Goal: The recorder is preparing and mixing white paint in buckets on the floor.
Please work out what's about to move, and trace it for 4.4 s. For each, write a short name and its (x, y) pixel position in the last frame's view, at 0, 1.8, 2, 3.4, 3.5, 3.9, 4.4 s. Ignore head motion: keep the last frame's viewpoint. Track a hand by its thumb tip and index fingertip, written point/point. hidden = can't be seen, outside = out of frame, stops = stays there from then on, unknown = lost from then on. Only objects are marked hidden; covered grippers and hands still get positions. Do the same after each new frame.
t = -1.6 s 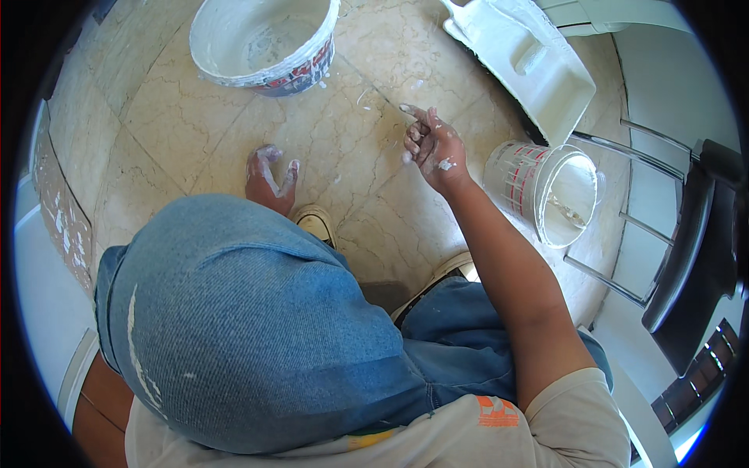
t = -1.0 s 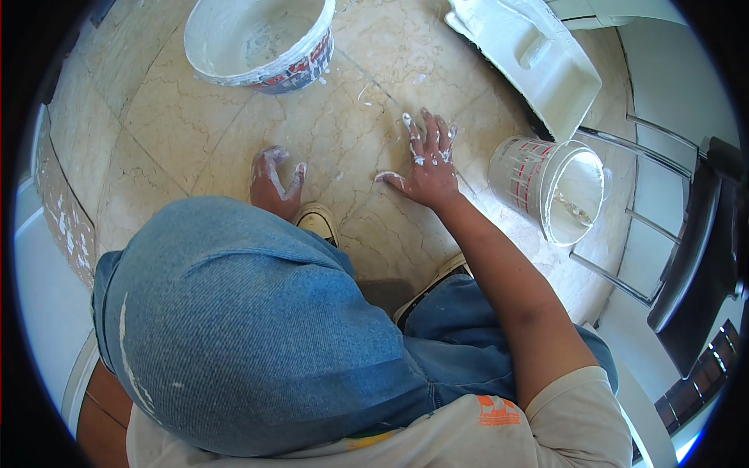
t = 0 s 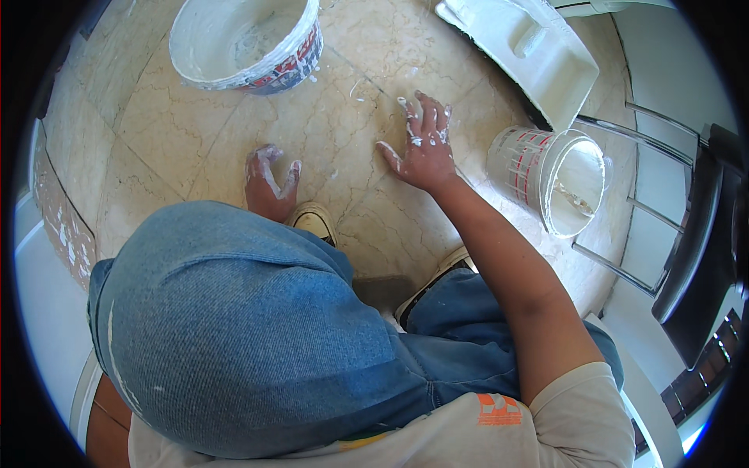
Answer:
left hand: (292, 164)/(275, 151) (282, 159)/(272, 150) (253, 144)/(248, 141) (519, 198)/(571, 147) (515, 197)/(563, 145) (518, 204)/(568, 141) (545, 231)/(568, 176)
right hand: (384, 144)/(408, 101) (446, 107)/(470, 76) (520, 138)/(536, 99) (555, 225)/(532, 238) (552, 225)/(530, 237) (549, 243)/(537, 249) (649, 259)/(618, 226)

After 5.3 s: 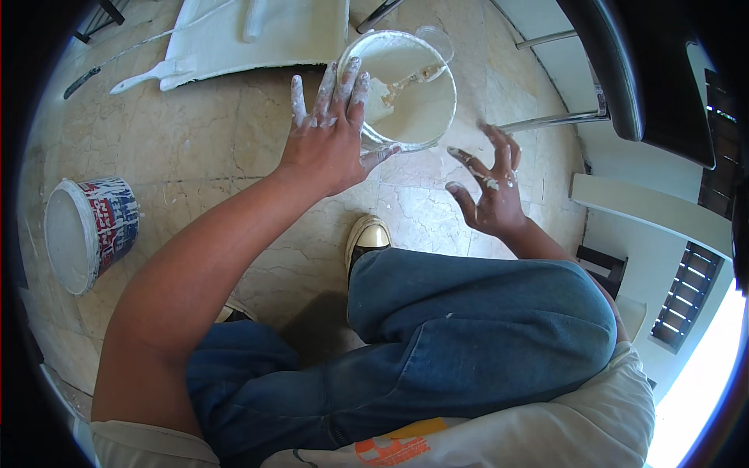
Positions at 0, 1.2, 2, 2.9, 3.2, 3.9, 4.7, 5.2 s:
left hand: (388, 145)/(358, 74) (383, 136)/(364, 80) (392, 143)/(366, 81) (394, 138)/(383, 82) (380, 102)/(375, 62) (414, 82)/(401, 79) (373, 106)/(367, 80) (373, 109)/(367, 76)
right hand: (446, 188)/(451, 152) (432, 183)/(442, 107) (439, 195)/(468, 123) (475, 109)/(465, 62) (438, 140)/(428, 86) (432, 140)/(417, 85) (417, 137)/(419, 151) (433, 109)/(435, 123)

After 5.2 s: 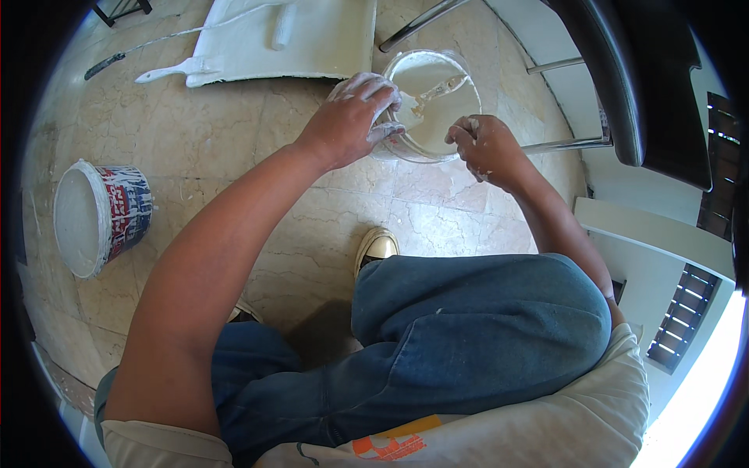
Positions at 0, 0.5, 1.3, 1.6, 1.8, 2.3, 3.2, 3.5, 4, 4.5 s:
white paint bucket with blue and red label: (101, 216) (101, 216) (101, 216) (101, 216) (101, 216) (101, 216) (215, 227) (221, 216) (292, 198) (292, 198)
left hand: (395, 128)/(391, 95) (395, 129)/(390, 94) (402, 128)/(397, 101) (407, 127)/(400, 101) (329, 83)/(327, 56) (57, 182)/(76, 187) (183, 173)/(183, 171) (191, 162)/(185, 166) (233, 142)/(241, 160) (198, 73)/(193, 92)
right hand: (451, 132)/(451, 145) (451, 136)/(452, 151) (456, 125)/(461, 139) (457, 122)/(459, 125) (450, 118)/(453, 127) (459, 124)/(453, 120) (453, 123)/(446, 123) (457, 121)/(450, 120) (443, 94)/(436, 91) (370, 3)/(388, 1)

